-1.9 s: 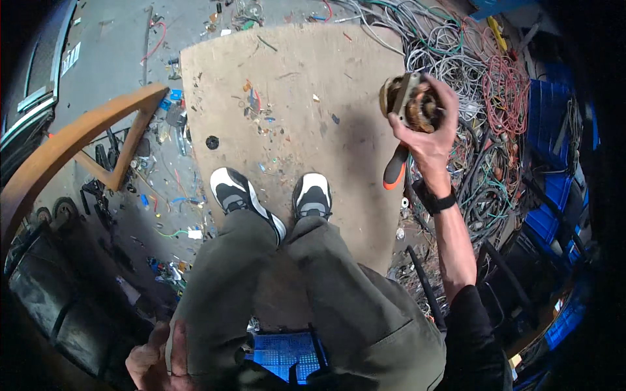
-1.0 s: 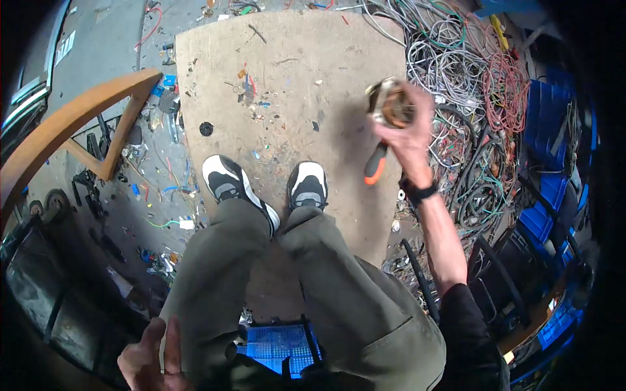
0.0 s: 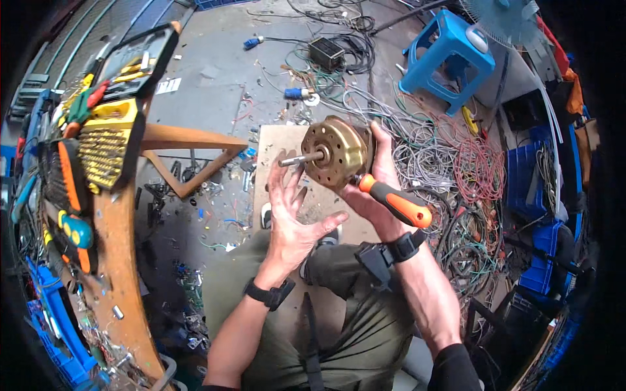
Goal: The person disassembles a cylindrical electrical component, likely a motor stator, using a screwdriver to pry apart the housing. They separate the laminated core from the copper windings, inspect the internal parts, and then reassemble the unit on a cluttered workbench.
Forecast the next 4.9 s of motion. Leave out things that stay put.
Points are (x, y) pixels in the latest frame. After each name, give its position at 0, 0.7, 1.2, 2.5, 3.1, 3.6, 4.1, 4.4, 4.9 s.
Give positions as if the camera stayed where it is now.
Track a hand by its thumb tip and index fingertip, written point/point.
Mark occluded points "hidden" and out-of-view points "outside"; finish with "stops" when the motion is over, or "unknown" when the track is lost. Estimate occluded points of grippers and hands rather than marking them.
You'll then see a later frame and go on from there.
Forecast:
brass electric motor with copper windings: (337, 152) (314, 185) (309, 181) (282, 180) (279, 180) (277, 184) stops
orange and black screwdriver: (382, 194) (361, 216) (355, 222) (313, 254) (317, 254) (313, 254) (313, 257) (313, 257) (313, 250)
left hand: (345, 217)/(278, 158) (339, 210)/(289, 158) (332, 203)/(278, 158) (263, 180)/(270, 177) (262, 182)/(270, 173) (254, 185)/(262, 170) (250, 188)/(257, 172) stops
right hand: (377, 123)/(334, 123) (347, 161)/(305, 164) (350, 156)/(306, 159) (303, 175)/(291, 182) (294, 181)/(291, 184) (292, 184)/(288, 186) (291, 186)/(291, 180) (293, 187)/(290, 182) (286, 188)/(290, 180)

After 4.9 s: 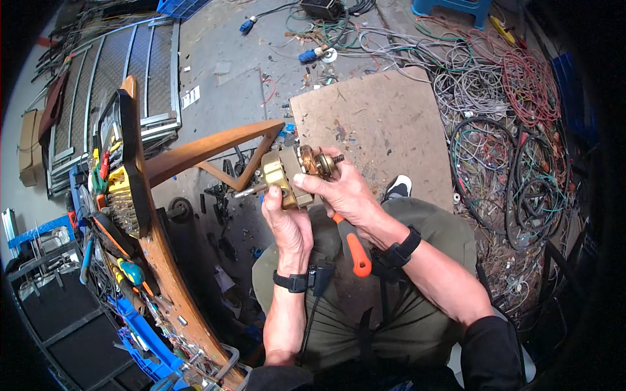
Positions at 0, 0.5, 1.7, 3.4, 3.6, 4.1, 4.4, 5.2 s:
brass electric motor with copper windings: (292, 175) (293, 170) (301, 173) (313, 164) (313, 168) (319, 166) (317, 168) (313, 167)
orange and black screwdriver: (346, 232) (351, 225) (342, 243) (358, 220) (361, 222) (369, 221) (368, 223) (362, 227)
left hand: (266, 188)/(277, 166) (258, 188)/(268, 165) (257, 185)/(280, 161) (323, 187)/(279, 151) (340, 196)/(278, 153) (349, 187)/(274, 152) (348, 186)/(282, 161) (341, 178)/(290, 163)
right hand: (294, 179)/(310, 161) (306, 166)/(316, 152) (297, 183)/(325, 143) (339, 135)/(311, 154) (342, 136)/(313, 148) (354, 134)/(313, 146) (352, 140)/(311, 151) (341, 146)/(306, 158)

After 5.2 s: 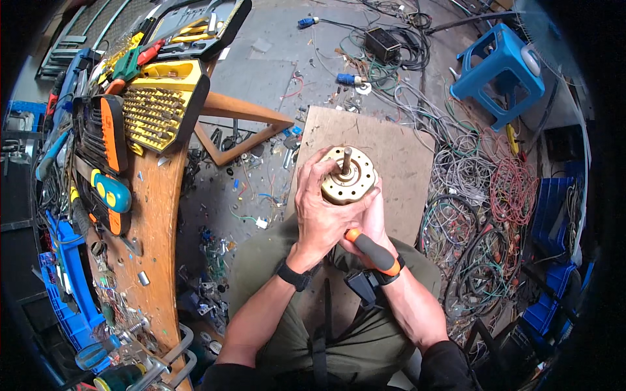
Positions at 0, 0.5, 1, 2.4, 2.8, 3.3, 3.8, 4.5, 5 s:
orange and black screwdriver: (363, 243) (360, 245) (361, 246) (360, 247) (360, 246) (359, 247) (351, 240) (348, 245) (344, 252)
left hand: (371, 194)/(339, 162) (373, 197)/(332, 158) (375, 206)/(337, 161) (375, 207)/(336, 160) unknown
right hand: (374, 169)/(340, 164) (379, 173)/(335, 167) (384, 174)/(341, 165) (385, 172)/(346, 161) (383, 173)/(345, 161) (382, 172)/(343, 162) (369, 168)/(343, 171) (338, 177)/(366, 165) (319, 194)/(364, 164)

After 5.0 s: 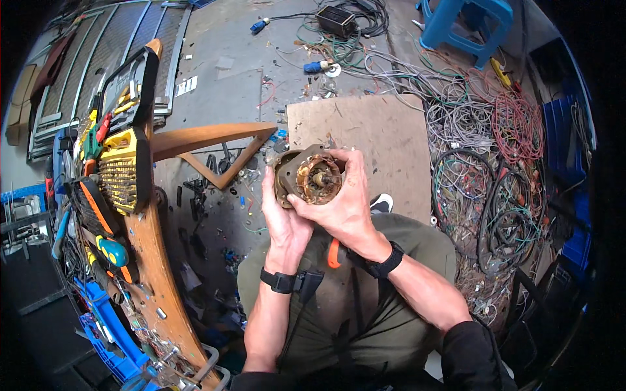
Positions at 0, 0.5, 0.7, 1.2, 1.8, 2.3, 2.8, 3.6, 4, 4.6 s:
brass electric motor with copper windings: (310, 177) (312, 176) (311, 175) (306, 179) (296, 181) stops
orange and black screwdriver: (335, 247) (338, 248) (339, 248) (343, 251) (347, 252) (347, 251) (348, 245) stops
left hand: (265, 169)/(293, 154) (270, 169)/(297, 152) (271, 169)/(298, 152) (269, 177)/(297, 156) (264, 182)/(291, 160) (269, 181)/(297, 159) (271, 177)/(300, 159) (266, 180)/(293, 160) stops
right hand: (296, 197)/(331, 154) (297, 195)/(332, 152) (297, 195)/(332, 152) (294, 203)/(321, 154) (298, 201)/(305, 166) (300, 198)/(312, 171) (304, 189)/(318, 161) (303, 191)/(314, 154) stops

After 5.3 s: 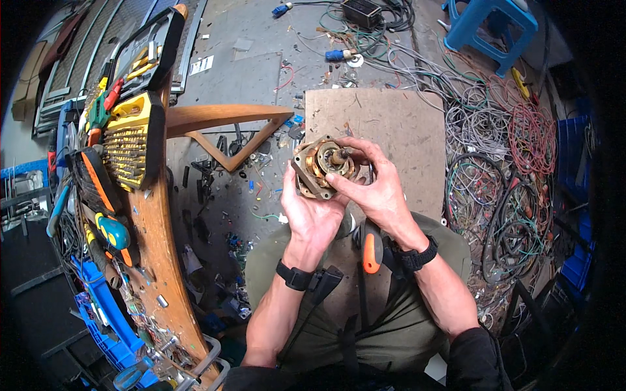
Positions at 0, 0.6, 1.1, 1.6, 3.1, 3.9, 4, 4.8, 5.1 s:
brass electric motor with copper windings: (323, 167) (323, 166) (323, 167) (327, 167) (323, 168) (325, 168) (325, 168) (307, 167) (308, 170)
left hand: (289, 164)/(317, 146) (289, 163)/(318, 145) (289, 163)/(318, 146) (293, 162)/(324, 146) (288, 165)/(321, 144) (291, 165)/(321, 145) (291, 165)/(321, 145) (274, 172)/(293, 151) (274, 174)/(291, 153)
right hand: (331, 179)/(339, 143) (334, 179)/(343, 140) (334, 177)/(348, 143) (338, 178)/(354, 144) (337, 184)/(348, 143) (339, 183)/(350, 143) (340, 183)/(350, 143) (336, 171)/(343, 156) (338, 167)/(342, 162)

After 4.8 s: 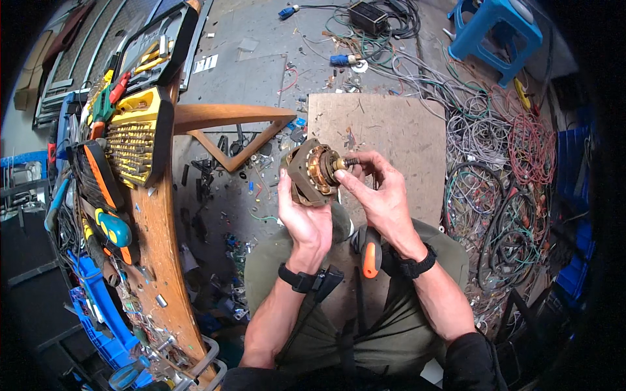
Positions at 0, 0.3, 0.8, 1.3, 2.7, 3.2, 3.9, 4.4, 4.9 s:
brass electric motor with copper windings: (312, 171) (313, 174) (309, 174) (309, 174) (316, 176) (319, 174) (326, 164) stops
left hand: (278, 174)/(298, 154) (279, 176)/(296, 156) (273, 176)/(295, 155) (273, 174)/(298, 154) (276, 175)/(297, 156) (283, 171)/(301, 156) (294, 164)/(298, 147) (281, 168)/(297, 154) (287, 166)/(299, 156)
right hand: (341, 176)/(347, 161) (343, 172)/(347, 167) (339, 178)/(343, 165) (341, 176)/(349, 175) (320, 204)/(339, 155) (325, 195)/(345, 156) (352, 158)/(353, 160) (348, 158)/(354, 159) (359, 150)/(352, 165)

